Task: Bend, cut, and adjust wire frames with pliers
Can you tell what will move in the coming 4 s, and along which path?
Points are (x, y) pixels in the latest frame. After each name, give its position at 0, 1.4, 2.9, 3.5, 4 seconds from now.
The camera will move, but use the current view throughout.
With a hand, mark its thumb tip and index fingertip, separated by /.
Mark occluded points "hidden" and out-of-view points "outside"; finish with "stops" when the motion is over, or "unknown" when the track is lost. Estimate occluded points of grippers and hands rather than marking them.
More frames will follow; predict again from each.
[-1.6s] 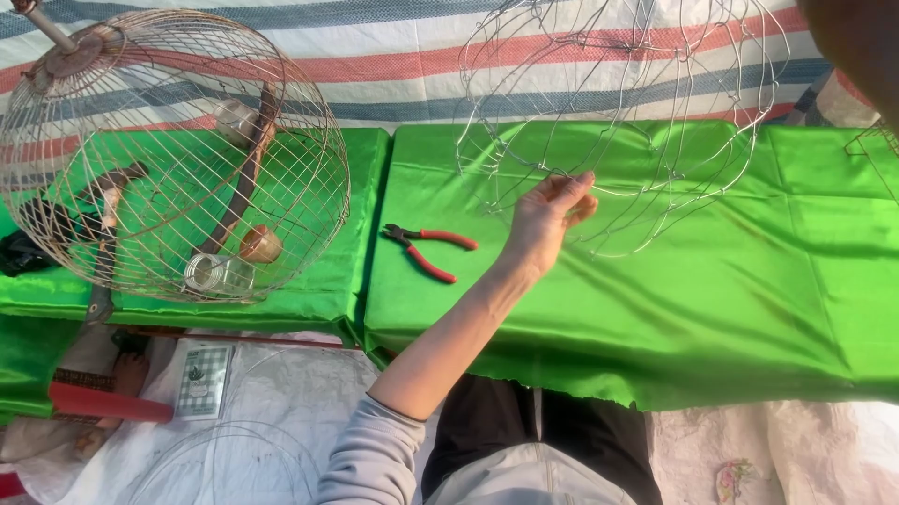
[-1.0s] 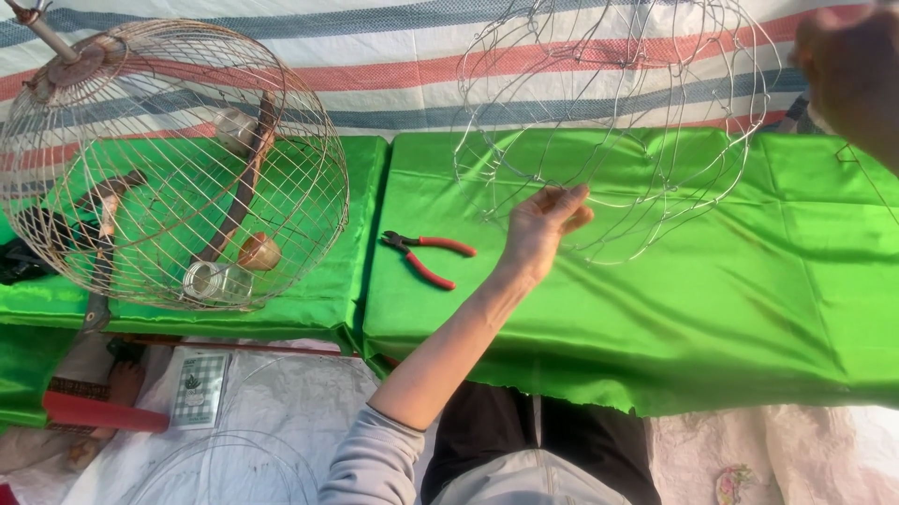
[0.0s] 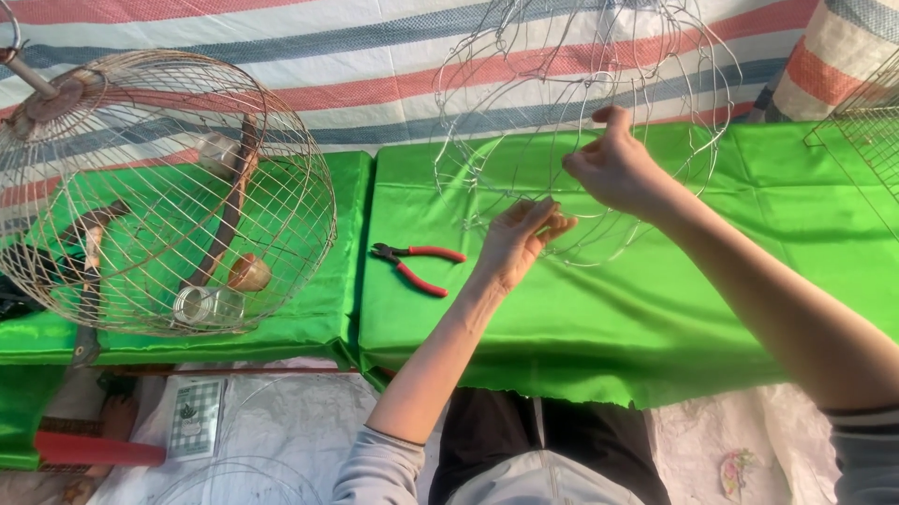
left hand: (548, 204)/(551, 208) (568, 203)/(564, 214) (562, 191)/(560, 204) (571, 190)/(564, 201) (562, 194)/(557, 199)
right hand: (575, 164)/(592, 124) (562, 220)/(567, 233) (574, 256)/(591, 283) (556, 335)/(572, 351) (636, 291)/(693, 340)

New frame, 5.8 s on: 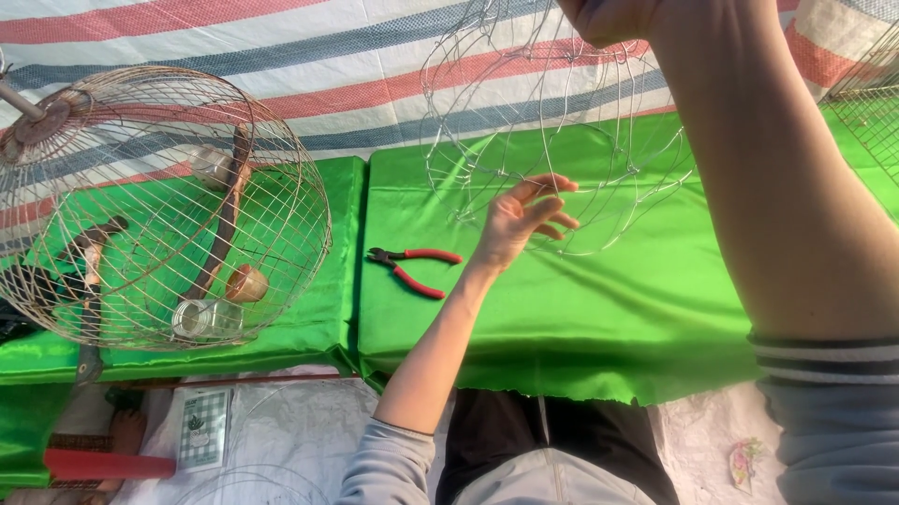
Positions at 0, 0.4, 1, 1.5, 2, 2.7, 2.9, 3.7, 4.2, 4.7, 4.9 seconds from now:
left hand: (557, 201)/(565, 182) (561, 207)/(562, 190) (523, 183)/(553, 189) (522, 180)/(548, 190) (522, 172)/(547, 181) (521, 180)/(548, 187) (528, 183)/(554, 188) (509, 262)/(502, 244) (502, 255)/(499, 252) (483, 255)/(475, 241) (484, 251)/(483, 243)
right hand: outside outside/(597, 23) (563, 129)/(552, 131) (568, 124)/(561, 123) (582, 98)/(579, 96) (585, 41)/(586, 54) (593, 27)/(592, 42) (585, 17)/(583, 25) (583, 14)/(587, 28) (589, 2)/(594, 20) outside/(596, 23)

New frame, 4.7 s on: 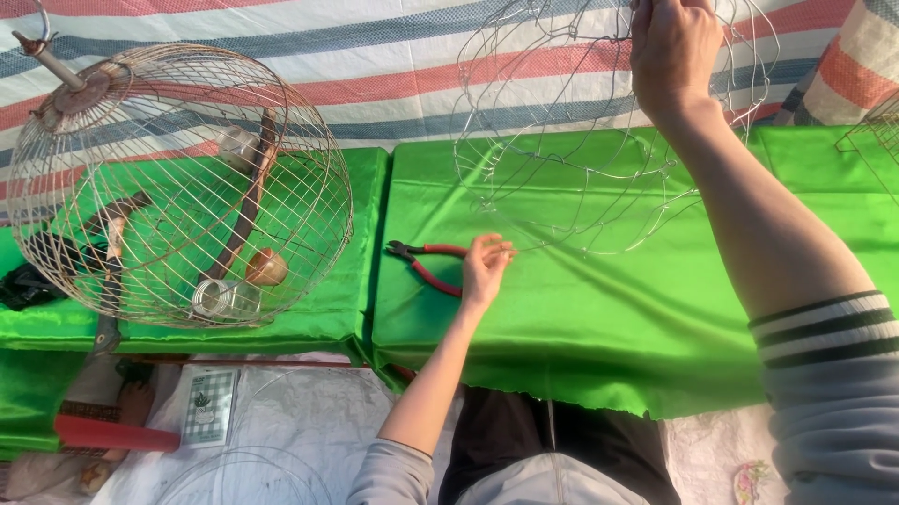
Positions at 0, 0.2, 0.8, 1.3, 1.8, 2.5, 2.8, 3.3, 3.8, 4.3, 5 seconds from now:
left hand: (507, 251)/(500, 237) (509, 248)/(507, 239) (527, 235)/(533, 233) (524, 235)/(529, 232) (526, 233)/(530, 233) (521, 234)/(527, 238) (520, 234)/(528, 240) (522, 236)/(529, 237) (518, 233)/(530, 235) (507, 236)/(522, 232) (518, 232)/(527, 230)
right hand: outside/(650, 16) outside/(651, 20) outside/(636, 9) outside/(646, 12) outside/(644, 12) outside/(637, 34) outside/(640, 41) outside/(636, 33) unknown

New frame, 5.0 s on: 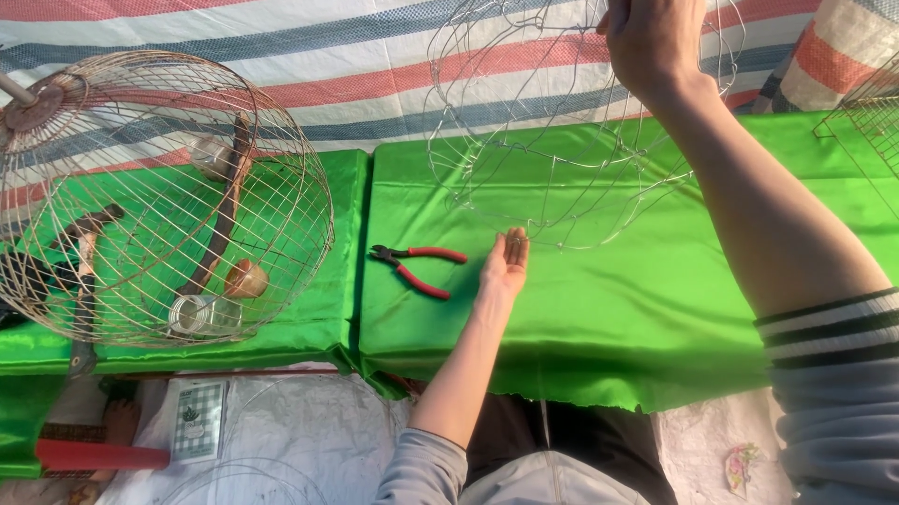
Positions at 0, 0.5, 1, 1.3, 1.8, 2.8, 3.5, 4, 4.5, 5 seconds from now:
right hand: (624, 2)/(611, 33) (627, 1)/(609, 28) outside/(630, 25) outside/(627, 15) (617, 13)/(613, 17) (527, 255)/(532, 233) (530, 251)/(516, 236) (514, 266)/(515, 243) (518, 260)/(515, 256) (525, 255)/(525, 267)

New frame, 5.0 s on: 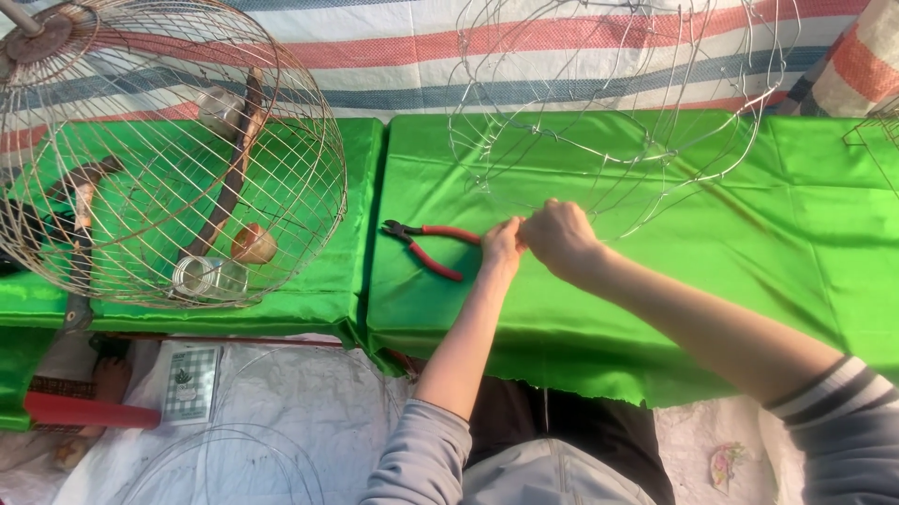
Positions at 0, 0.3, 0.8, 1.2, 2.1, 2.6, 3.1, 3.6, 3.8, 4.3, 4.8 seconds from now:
right hand: (546, 238)/(545, 251) (559, 236)/(545, 233) (561, 239)/(533, 225) (555, 233)/(548, 230) (555, 223)/(559, 230) (551, 222)/(551, 223) (550, 254)/(533, 244) (568, 235)/(569, 190) (550, 231)/(559, 198) (561, 224)/(570, 202) (579, 210)/(635, 163)

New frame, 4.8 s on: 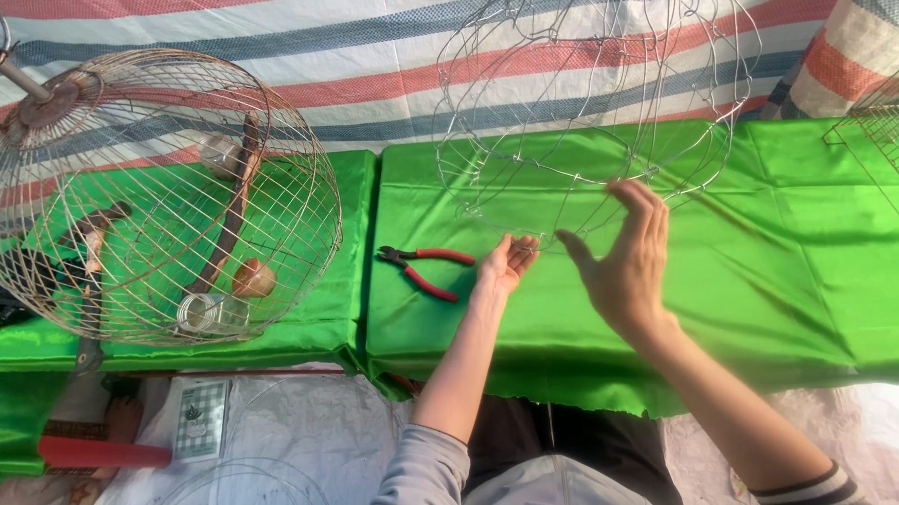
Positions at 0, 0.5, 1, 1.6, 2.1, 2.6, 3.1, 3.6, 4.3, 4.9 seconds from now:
right hand: (562, 230)/(610, 182) (538, 212)/(572, 151) (551, 176)/(559, 148) (543, 223)/(552, 133) (571, 280)/(560, 198) (561, 248)/(547, 239) (562, 251)/(563, 255) (564, 241)/(569, 249) (554, 241)/(571, 237) (556, 238)/(562, 244)

